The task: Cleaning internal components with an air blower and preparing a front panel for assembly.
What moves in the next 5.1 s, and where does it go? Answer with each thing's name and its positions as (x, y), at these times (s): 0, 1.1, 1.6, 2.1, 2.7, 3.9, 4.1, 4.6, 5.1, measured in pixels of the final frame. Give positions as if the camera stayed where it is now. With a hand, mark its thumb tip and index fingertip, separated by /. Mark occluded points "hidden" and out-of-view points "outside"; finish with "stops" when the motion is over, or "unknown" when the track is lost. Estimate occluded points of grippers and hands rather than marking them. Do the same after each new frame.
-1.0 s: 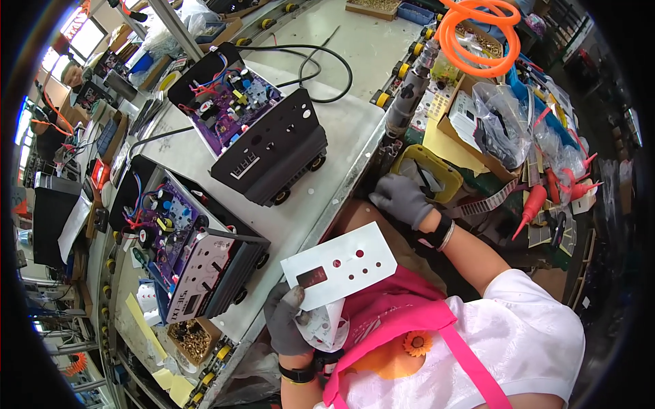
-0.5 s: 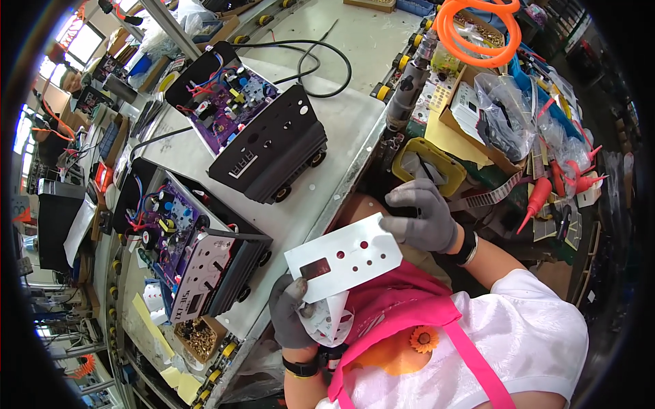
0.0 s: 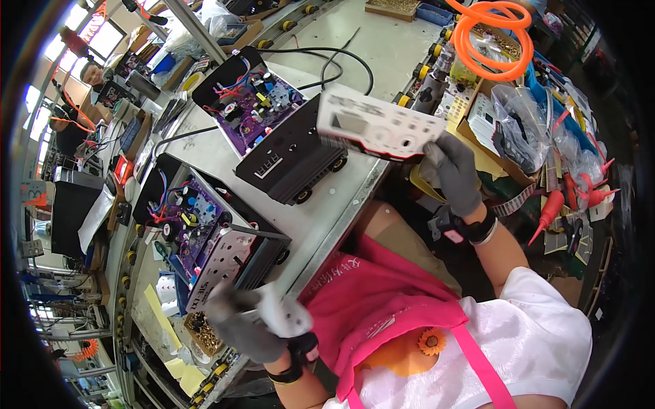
white printed front panel sticker: (379, 125) (297, 154) (295, 153) (295, 153) (298, 150) (294, 151) (295, 152) (289, 148) (288, 149)
crumpled white backing paper: (283, 312) (305, 205) stops
left hand: (246, 302)/(213, 286) (260, 200)/(262, 200) (263, 198)/(265, 200) (265, 194)/(269, 199) (263, 192)/(269, 196) (260, 188)/(266, 195) (261, 186)/(267, 194) (256, 186)/(261, 189) (257, 182)/(259, 186)
right hand: (426, 144)/(415, 139) (334, 124)/(337, 124) (332, 120)/(335, 123) (335, 118)/(338, 119) (336, 117)/(339, 119) (332, 115)/(336, 119) (332, 115)/(337, 119) (329, 118)/(340, 114) (324, 126)/(338, 118)

